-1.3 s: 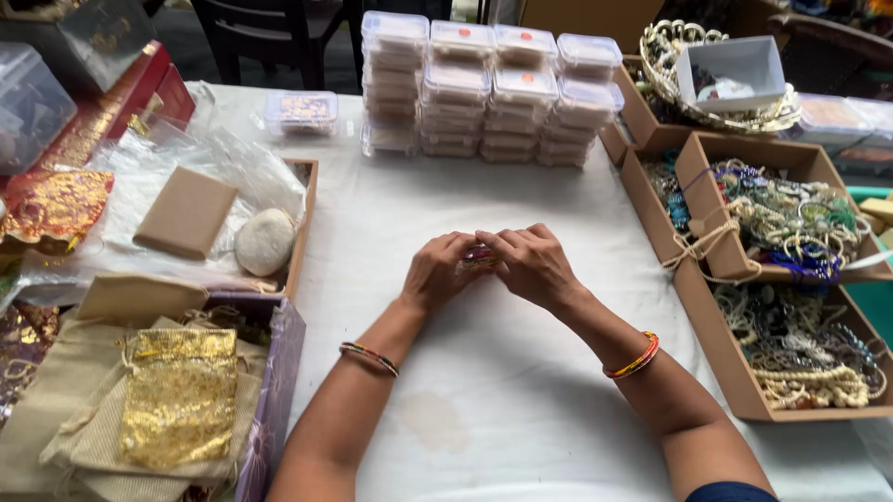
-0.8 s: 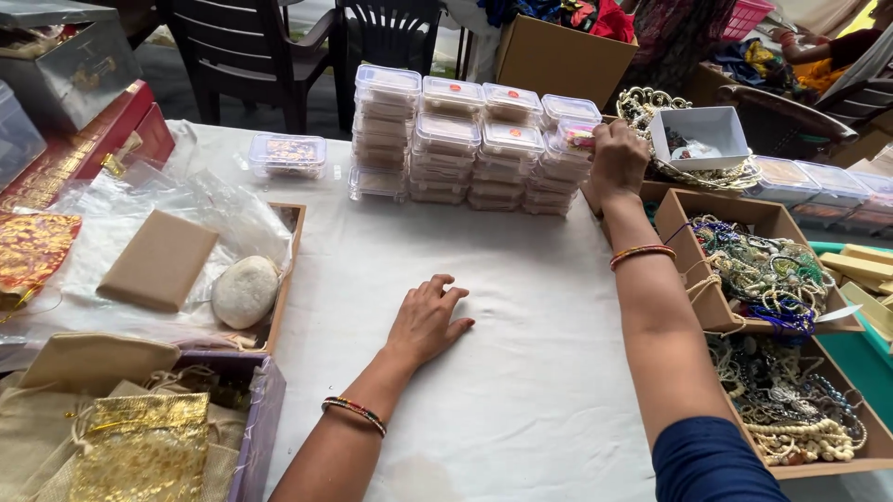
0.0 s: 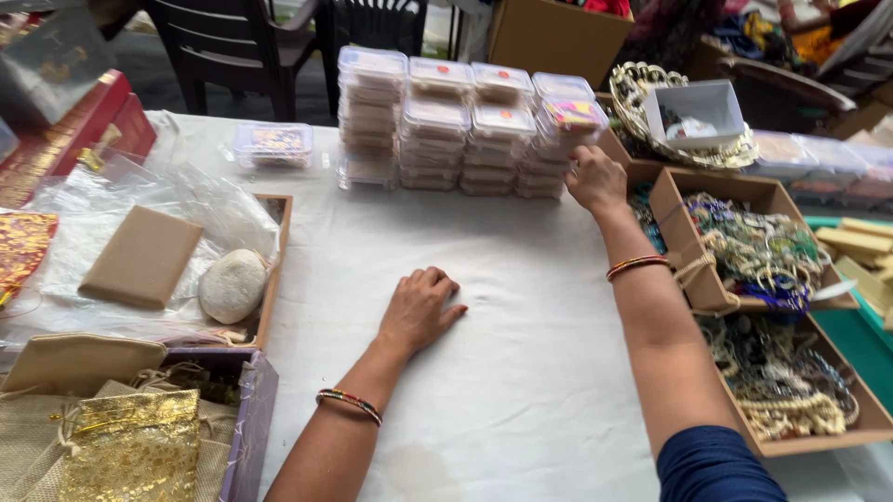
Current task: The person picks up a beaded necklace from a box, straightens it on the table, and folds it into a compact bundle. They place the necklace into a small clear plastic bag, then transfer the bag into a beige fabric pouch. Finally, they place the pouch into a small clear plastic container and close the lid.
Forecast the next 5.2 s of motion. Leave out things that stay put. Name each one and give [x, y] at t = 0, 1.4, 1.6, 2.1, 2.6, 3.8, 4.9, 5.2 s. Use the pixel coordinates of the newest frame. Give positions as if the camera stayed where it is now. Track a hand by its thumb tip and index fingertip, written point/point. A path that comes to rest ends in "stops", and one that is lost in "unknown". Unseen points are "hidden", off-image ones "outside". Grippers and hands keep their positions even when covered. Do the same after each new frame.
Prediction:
grey-green beaded necklace: hidden [763, 303] [654, 289] [428, 367] [471, 275] [474, 271] [524, 286] [476, 280]
left hand: [464, 311]/[453, 290] [430, 298]/[425, 288] [429, 295]/[423, 288] [441, 317]/[428, 288] [421, 299]/[426, 292] [371, 266]/[370, 243] [458, 303]/[459, 295] [417, 268]/[418, 261]
right hand: [568, 170]/[577, 151] [817, 256]/[814, 258] [708, 233]/[707, 230] [447, 382]/[433, 357] [535, 283]/[524, 284] [568, 270]/[558, 252] [474, 312]/[490, 252] [495, 286]/[487, 280]

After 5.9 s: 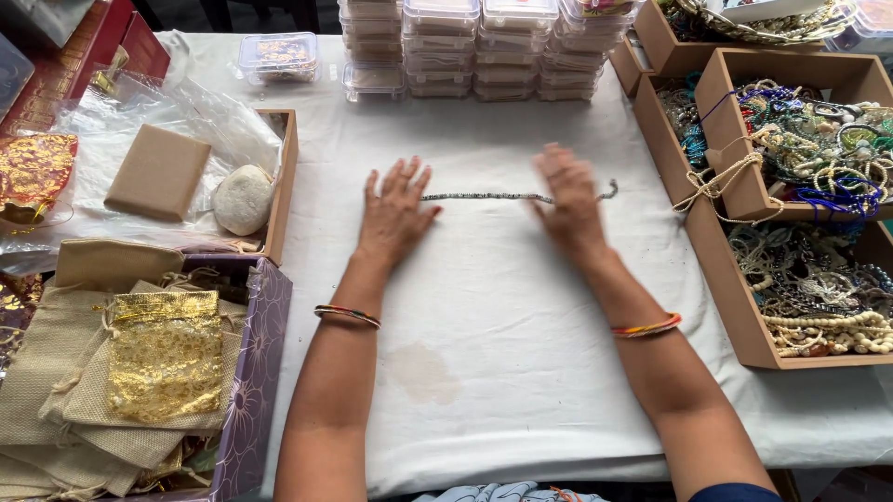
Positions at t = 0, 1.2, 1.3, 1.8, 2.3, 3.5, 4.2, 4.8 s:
grey-green beaded necklace: [500, 197] [501, 200] [504, 203] [511, 197] [510, 211] [497, 194] [487, 175] [512, 214]
left hand: [442, 207]/[428, 168] [426, 207]/[401, 175] [435, 214]/[408, 177] [414, 199]/[405, 204] [449, 202]/[447, 194] [422, 201]/[410, 182] [346, 177]/[351, 171] [442, 183]/[438, 180]
right hand: [526, 202]/[538, 158] [578, 193]/[577, 195] [602, 184]/[603, 182] [525, 211]/[554, 175] [499, 220]/[491, 207] [568, 194]/[582, 178] [611, 163]/[612, 167] [497, 220]/[486, 208]

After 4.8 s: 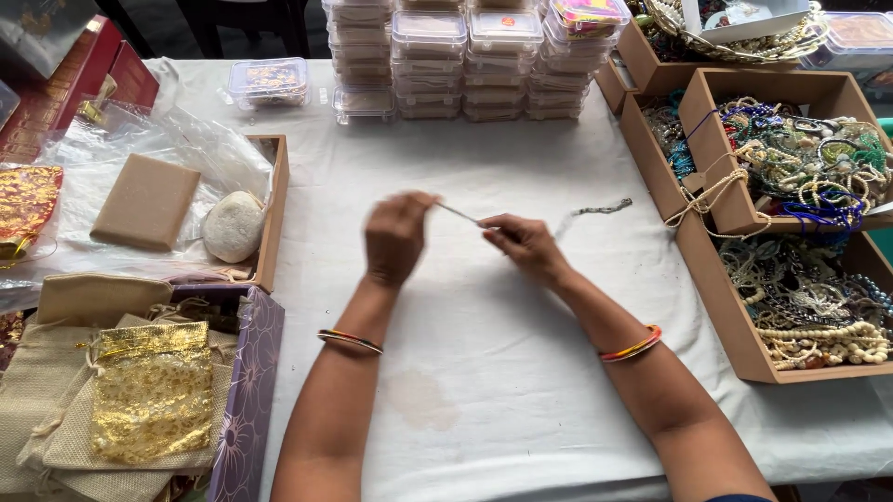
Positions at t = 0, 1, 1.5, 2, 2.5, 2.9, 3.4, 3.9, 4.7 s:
grey-green beaded necklace: [502, 230] [483, 220] [502, 211] [534, 216] [479, 208] [528, 234] [460, 208] [529, 225] [520, 226]
left hand: [431, 201]/[427, 198] [434, 209]/[428, 211] [455, 231]/[434, 236] [478, 242]/[455, 240] [382, 189]/[391, 211] [481, 239]/[491, 250] [316, 198]/[339, 202] [480, 243]/[489, 243] [478, 227]/[471, 241]
right hand: [488, 236]/[477, 224] [524, 205]/[526, 191] [532, 205]/[529, 201] [473, 258]/[465, 231] [548, 191]/[552, 200] [473, 268]/[469, 207] [529, 195]/[530, 207] [485, 247]/[480, 227] [477, 252]/[477, 210]

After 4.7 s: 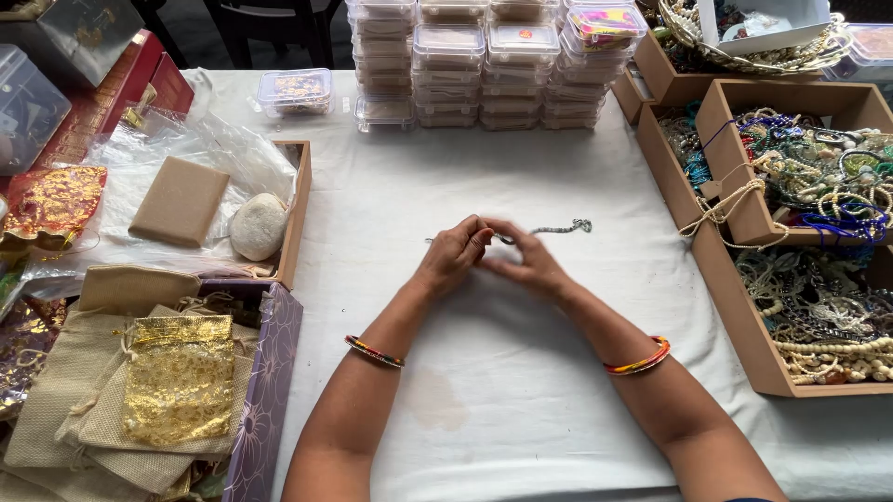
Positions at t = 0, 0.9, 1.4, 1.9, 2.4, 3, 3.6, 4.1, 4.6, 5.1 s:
grey-green beaded necklace: [533, 231] [517, 231] [549, 236] [505, 214] [553, 232] [527, 227] [495, 211] [504, 220] [522, 210] [554, 256]
left hand: [492, 232]/[485, 246] [467, 236]/[466, 217] [484, 241]/[476, 241] [433, 218]/[414, 232] [458, 207]/[465, 228] [472, 229]/[454, 233] [424, 198]/[407, 218] [450, 203]/[448, 225] [480, 218]/[487, 232] [479, 227]/[487, 223]
right hand: [491, 256]/[491, 215] [518, 230]/[531, 202] [492, 256]/[486, 227] [564, 208]/[563, 206] [491, 235]/[481, 234] [530, 210]/[546, 182] [568, 187]/[579, 202] [507, 228]/[505, 226] [506, 229]/[512, 198] [476, 263]/[484, 257]

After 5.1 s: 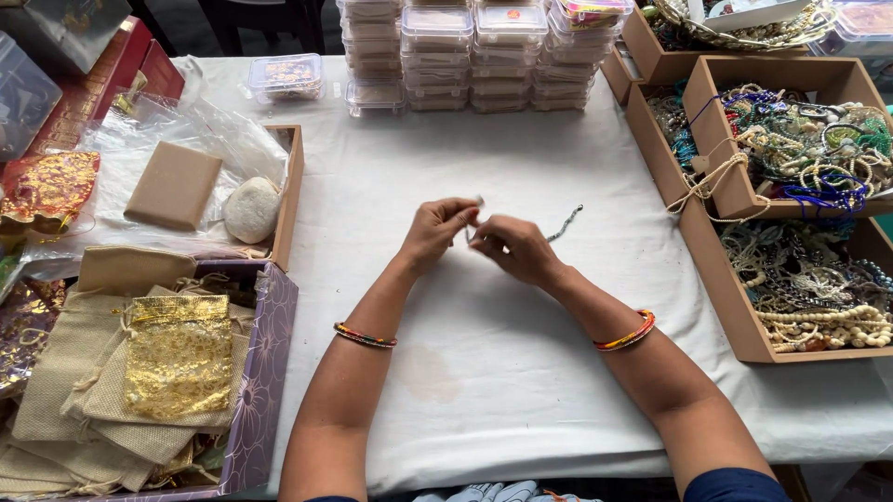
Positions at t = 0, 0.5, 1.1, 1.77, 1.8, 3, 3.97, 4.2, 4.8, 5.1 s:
grey-green beaded necklace: [547, 237] [516, 224] [471, 223] [473, 191] [471, 189] [478, 194] [479, 211] [485, 232] [483, 217] [499, 225]
left hand: [473, 210]/[480, 207] [481, 215]/[489, 205] [457, 183]/[472, 181] [462, 184]/[480, 179] [460, 182]/[477, 176] [468, 192]/[480, 205] [482, 210]/[488, 221] [475, 214]/[485, 232] [485, 224]/[477, 218] [504, 244]/[490, 224]
right hand: [470, 245]/[477, 240] [488, 223]/[490, 193] [471, 241]/[474, 236] [481, 231]/[479, 239] [479, 234]/[476, 240] [505, 202]/[509, 200] [471, 238]/[477, 236] [483, 225]/[485, 222] [489, 215]/[485, 206] [511, 197]/[479, 209]

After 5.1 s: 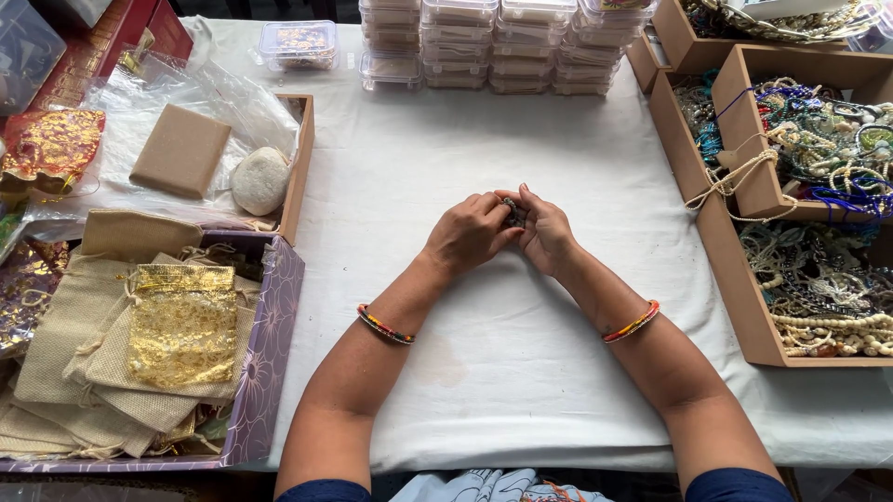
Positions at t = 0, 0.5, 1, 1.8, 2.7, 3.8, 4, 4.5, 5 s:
grey-green beaded necklace: [513, 213] [524, 204] [505, 219] [486, 223] stops
flat brown rectangular pad: [180, 151] [180, 151] [180, 151] [180, 151] [159, 163] [109, 139] stops
left hand: [517, 233]/[505, 212] [495, 213]/[489, 188] [488, 204]/[490, 202] [236, 133]/[242, 131] [229, 147]/[191, 127] [200, 131]/[194, 138] [206, 142]/[225, 120] [213, 141]/[221, 137] [210, 139]/[197, 145]
right hand: [528, 185]/[494, 196] [543, 178]/[516, 185] [533, 182]/[486, 204] [488, 202]/[472, 203] [491, 206]/[476, 206] [485, 205]/[472, 204] stops

